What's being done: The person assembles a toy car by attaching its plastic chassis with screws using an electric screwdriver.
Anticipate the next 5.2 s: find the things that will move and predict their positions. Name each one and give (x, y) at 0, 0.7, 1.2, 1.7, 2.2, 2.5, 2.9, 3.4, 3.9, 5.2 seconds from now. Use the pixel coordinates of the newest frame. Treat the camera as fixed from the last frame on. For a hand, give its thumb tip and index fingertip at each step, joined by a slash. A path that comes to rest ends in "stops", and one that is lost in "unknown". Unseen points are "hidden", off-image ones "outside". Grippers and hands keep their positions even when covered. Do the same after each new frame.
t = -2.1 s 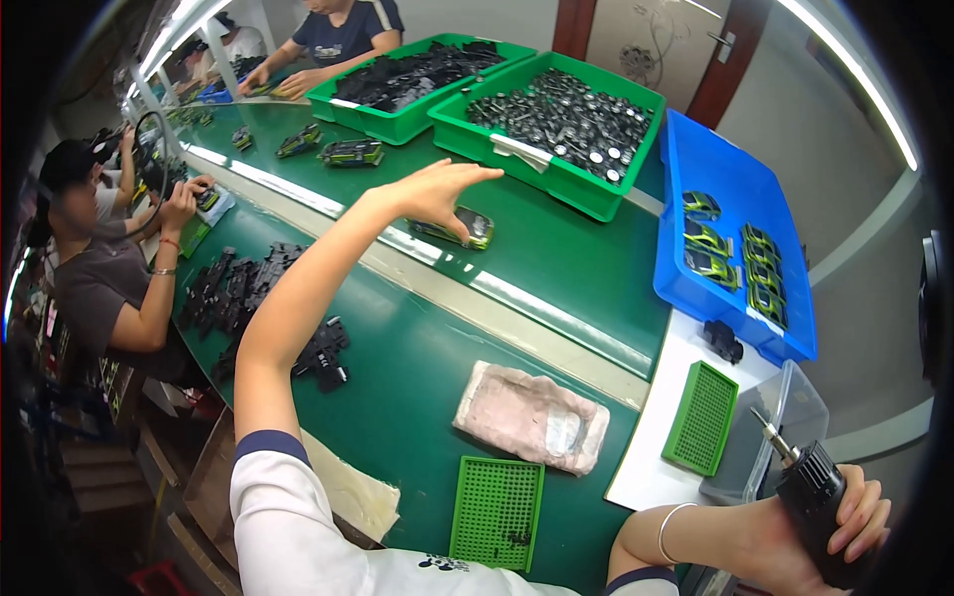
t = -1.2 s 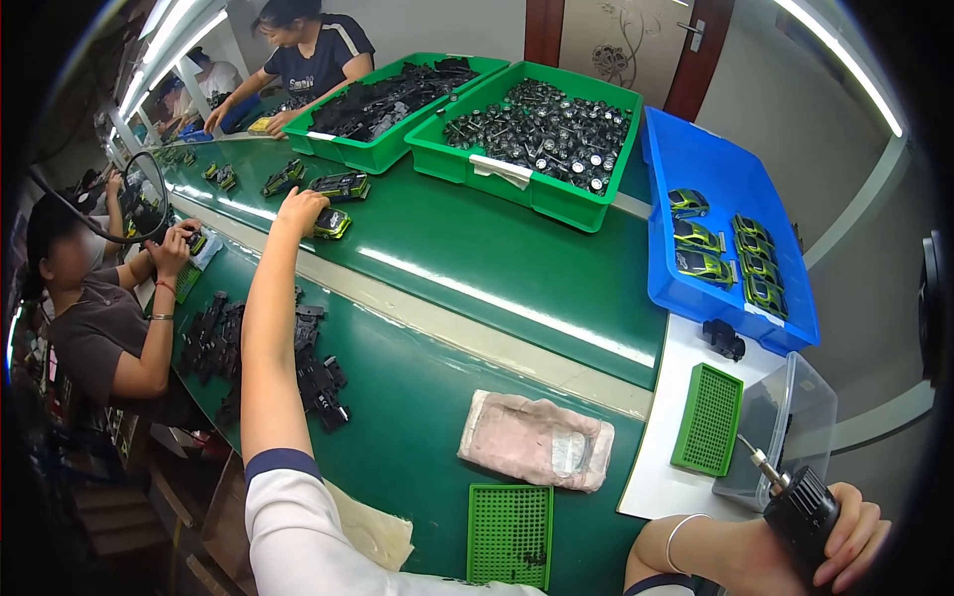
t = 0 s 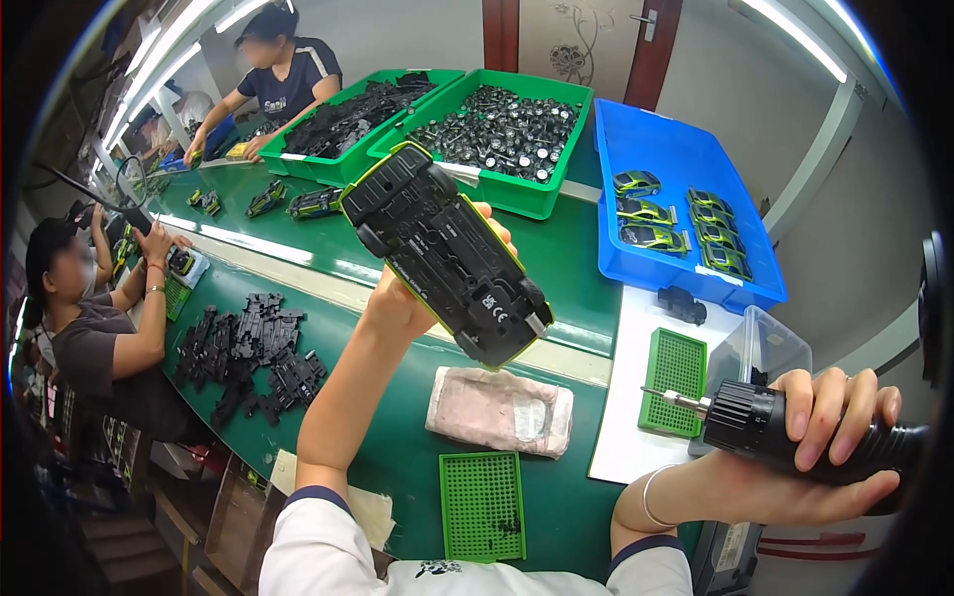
black electric screwdriver: (797, 432) hidden hidden (798, 425) (769, 429) (750, 407) (726, 391) (613, 435) (591, 427) (636, 356)
green and black toy car: (444, 253) (186, 434) (257, 498) (247, 498) stops
green and black toy car: (316, 203) (316, 203) (316, 203) (316, 203) (328, 208) (338, 211) (483, 387) (501, 406) stops
left hand: (383, 287)/(478, 199) (188, 436)/(187, 440) (251, 489)/(238, 500) (184, 370)/(178, 367) (317, 222)/(321, 201) (335, 229)/(333, 207) (469, 414)/(475, 388) (494, 423)/(494, 400) stops

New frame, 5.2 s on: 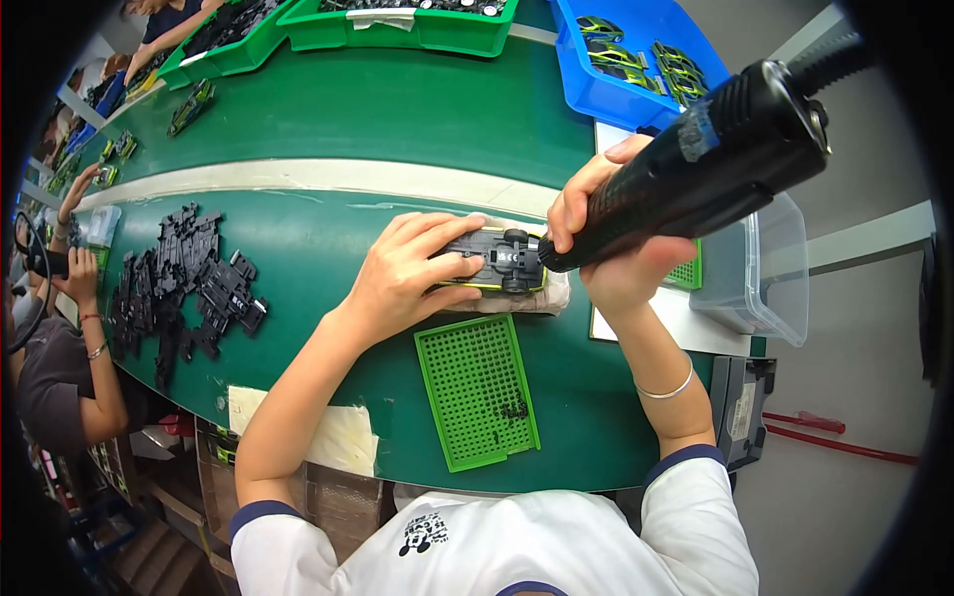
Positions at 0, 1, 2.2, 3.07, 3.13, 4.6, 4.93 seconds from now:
black electric screwdriver: (686, 171) (609, 244) (411, 76) (854, 223) (864, 258) (877, 320) (876, 328)
green and black toy car: (486, 261) (451, 260) (439, 266) (466, 259) (468, 264) (439, 101) (352, 106)
left hand: (469, 292)/(469, 262) (420, 294)/(401, 247) (419, 292)/(390, 260) (411, 294)/(410, 230) (413, 296)/(413, 231) (424, 132)/(454, 64) (331, 132)/(351, 71)
right hand: (693, 263)/(602, 149) (633, 361)/(519, 227) (376, 203)/(372, 124) unknown

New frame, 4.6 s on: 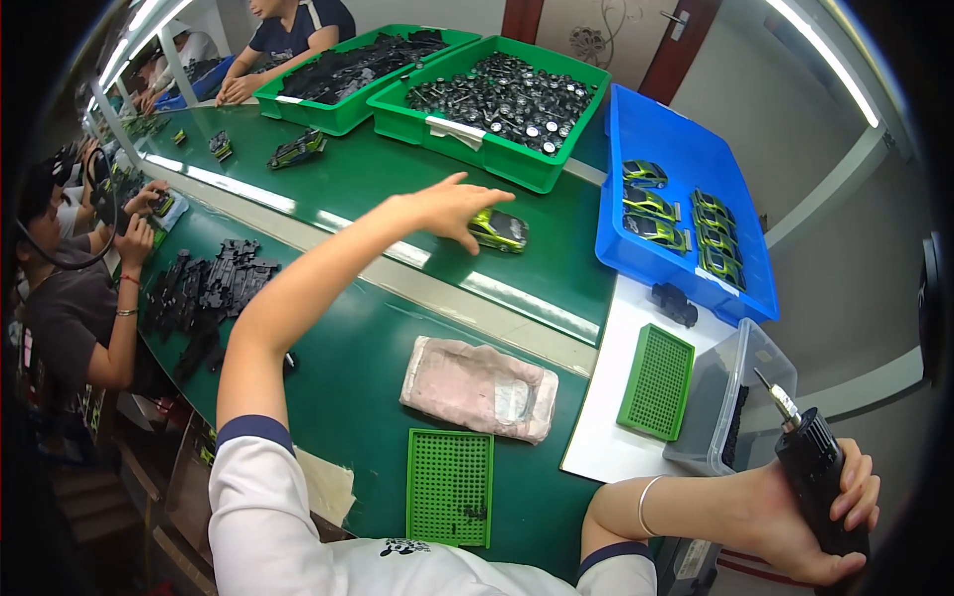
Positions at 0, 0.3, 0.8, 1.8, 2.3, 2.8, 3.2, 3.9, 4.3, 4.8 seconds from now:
black electric screwdriver: (820, 484) (819, 492) (814, 494) (804, 499) (799, 500) (801, 496) (801, 508) (788, 259) (736, 236) (745, 252)
green and black toy car: (489, 229) (415, 212) (197, 207) (536, 298) (339, 208) (388, 222) (548, 271) (536, 321) (543, 317) (542, 185)
left hand: (471, 253)/(511, 195) (393, 227)/(423, 175) (182, 234)/(180, 169) (522, 322)/(566, 256) (321, 221)/(359, 175) (379, 229)/(392, 215) (491, 391)/(610, 202) (445, 356)/(586, 226) (470, 361)/(582, 211) (544, 249)/(555, 176)

